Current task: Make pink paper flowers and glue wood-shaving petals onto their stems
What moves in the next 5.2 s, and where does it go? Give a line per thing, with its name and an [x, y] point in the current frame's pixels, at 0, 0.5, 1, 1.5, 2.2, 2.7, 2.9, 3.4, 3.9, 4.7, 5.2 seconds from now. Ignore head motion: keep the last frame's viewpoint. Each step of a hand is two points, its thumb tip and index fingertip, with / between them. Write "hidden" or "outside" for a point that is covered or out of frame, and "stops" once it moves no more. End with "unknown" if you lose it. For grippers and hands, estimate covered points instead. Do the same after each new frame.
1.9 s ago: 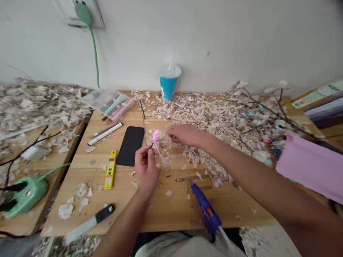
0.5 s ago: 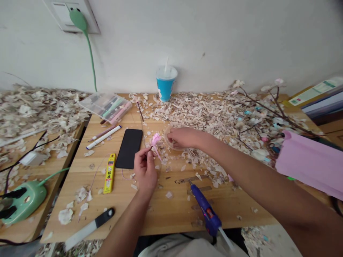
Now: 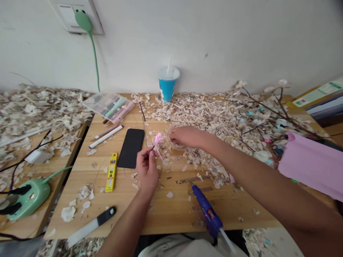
pink paper flower on a twig stem: [158, 140] [169, 146] [226, 170] [236, 181] [241, 188] [247, 196] [248, 196] [250, 196] [222, 182] [223, 181] [236, 188]
wood-shaving petal: hidden [201, 148] [315, 240] [296, 237] [288, 239] [297, 242] [297, 241] [286, 235] hidden hidden hidden
left hand: [152, 152]/[151, 148] [163, 163]/[161, 153] [224, 196]/[214, 186] [242, 212]/[226, 203] [243, 216]/[229, 206] [241, 217]/[234, 208] [241, 216]/[235, 206] [241, 213]/[236, 207] [212, 194]/[206, 189] [218, 206]/[208, 196] [223, 208]/[211, 196]
right hand: [175, 141]/[176, 144] [210, 154]/[203, 151] [328, 253]/outside [305, 256]/outside [299, 253]/outside outside/[325, 256] outside outside/[313, 252] outside [257, 221]/[265, 220] [268, 210]/[253, 206]

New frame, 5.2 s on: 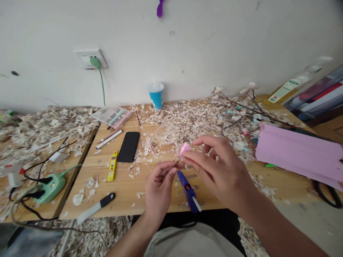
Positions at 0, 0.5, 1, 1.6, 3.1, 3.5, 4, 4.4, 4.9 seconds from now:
pink paper flower on a twig stem: [183, 151] [186, 150] [186, 151] [189, 153] [187, 155] [186, 156] [182, 155] [151, 142] [147, 142]
left hand: [178, 167]/[175, 164] [180, 167]/[178, 164] [178, 166]/[177, 164] [180, 170]/[180, 166] [177, 170]/[177, 166] [176, 170]/[175, 166] [172, 169]/[172, 166] [146, 151]/[145, 150] [142, 151]/[143, 149]
right hand: [197, 159]/[183, 154] [197, 157]/[186, 153] [197, 164]/[189, 159] [197, 169]/[193, 162] [191, 170]/[187, 160] [190, 170]/[186, 162] [189, 173]/[184, 162] [198, 151]/[195, 144] [170, 136]/[171, 139]

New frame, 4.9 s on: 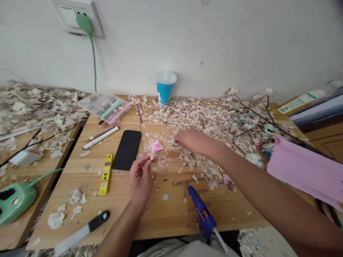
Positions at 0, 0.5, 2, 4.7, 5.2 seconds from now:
pink paper flower on a twig stem: [155, 149] [153, 148] [160, 150] [247, 204] [244, 201]
left hand: [149, 161]/[148, 158] [148, 161]/[147, 157] [160, 163]/[157, 162] [241, 225]/[236, 215] [234, 219]/[233, 213]
right hand: [181, 142]/[181, 145] [173, 143]/[172, 145] [189, 141]/[186, 142] unknown

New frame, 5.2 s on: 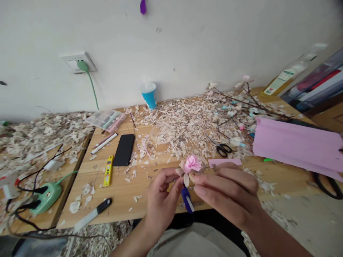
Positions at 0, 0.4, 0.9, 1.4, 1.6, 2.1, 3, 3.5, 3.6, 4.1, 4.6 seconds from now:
pink paper flower on a twig stem: [191, 166] [191, 166] [182, 165] [180, 168] [179, 169] [174, 200] [188, 205] [197, 205] [197, 203] [197, 200] [197, 200]
left hand: [182, 179]/[181, 175] [183, 178]/[182, 174] [179, 172]/[177, 172] [182, 172]/[177, 173] [179, 173]/[176, 172] [177, 191]/[176, 185] [172, 183]/[179, 183] [183, 187]/[186, 185] [184, 186]/[186, 185] [182, 188]/[185, 186] [183, 189]/[186, 188]

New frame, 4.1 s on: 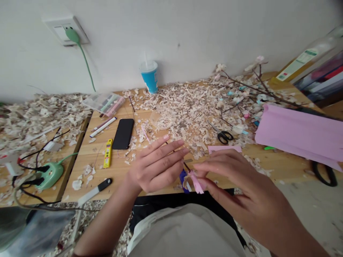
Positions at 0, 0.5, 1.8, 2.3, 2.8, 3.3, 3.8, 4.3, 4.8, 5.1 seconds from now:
pink paper flower on a twig stem: [195, 180] [195, 180] [194, 184] [194, 184] [195, 189] [193, 187] [192, 185] [192, 172] [189, 169] [189, 169]
left hand: [180, 168]/[183, 167] [181, 169]/[184, 169] [181, 169]/[185, 168] [180, 168]/[184, 167] [184, 172]/[188, 169] [181, 170]/[187, 166] [177, 166]/[185, 165] [175, 163]/[180, 161] stops
right hand: [204, 177]/[195, 171] [203, 178]/[195, 170] [203, 181]/[190, 174] [204, 181]/[193, 171] [198, 178]/[189, 169] [201, 175]/[191, 168] [204, 188]/[190, 178] [200, 192]/[193, 182] [198, 190]/[191, 179] [198, 191]/[192, 180]

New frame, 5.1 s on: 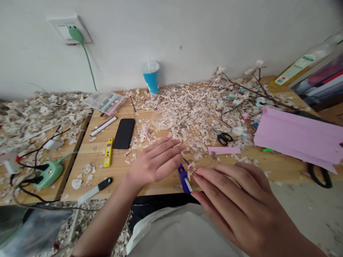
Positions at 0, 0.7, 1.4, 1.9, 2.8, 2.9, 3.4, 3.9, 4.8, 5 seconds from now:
pink paper flower on a twig stem: [191, 168] [192, 169] [188, 190] [189, 192] [188, 192] [188, 191] [187, 190] [159, 161] [157, 137] [159, 135]
blue hot glue gun: [183, 176] [183, 176] [183, 176] [183, 176] [183, 176] [183, 176] [183, 176] [183, 176] [183, 176] [180, 167]
left hand: [179, 162]/[183, 160] [179, 162]/[185, 161] [181, 168]/[185, 168] [181, 170]/[188, 172] [180, 170]/[184, 172] [179, 170]/[183, 172] [180, 169]/[182, 173] [147, 154]/[153, 153] [161, 148]/[157, 149] [163, 148]/[158, 149]
right hand: [200, 190]/[195, 179] [200, 187]/[194, 177] [203, 177]/[200, 172] [195, 179]/[195, 184] [196, 181]/[191, 185] [196, 181]/[191, 184] [194, 183]/[190, 186] [208, 158]/[227, 169] [196, 192]/[195, 182] [177, 186]/[183, 170]

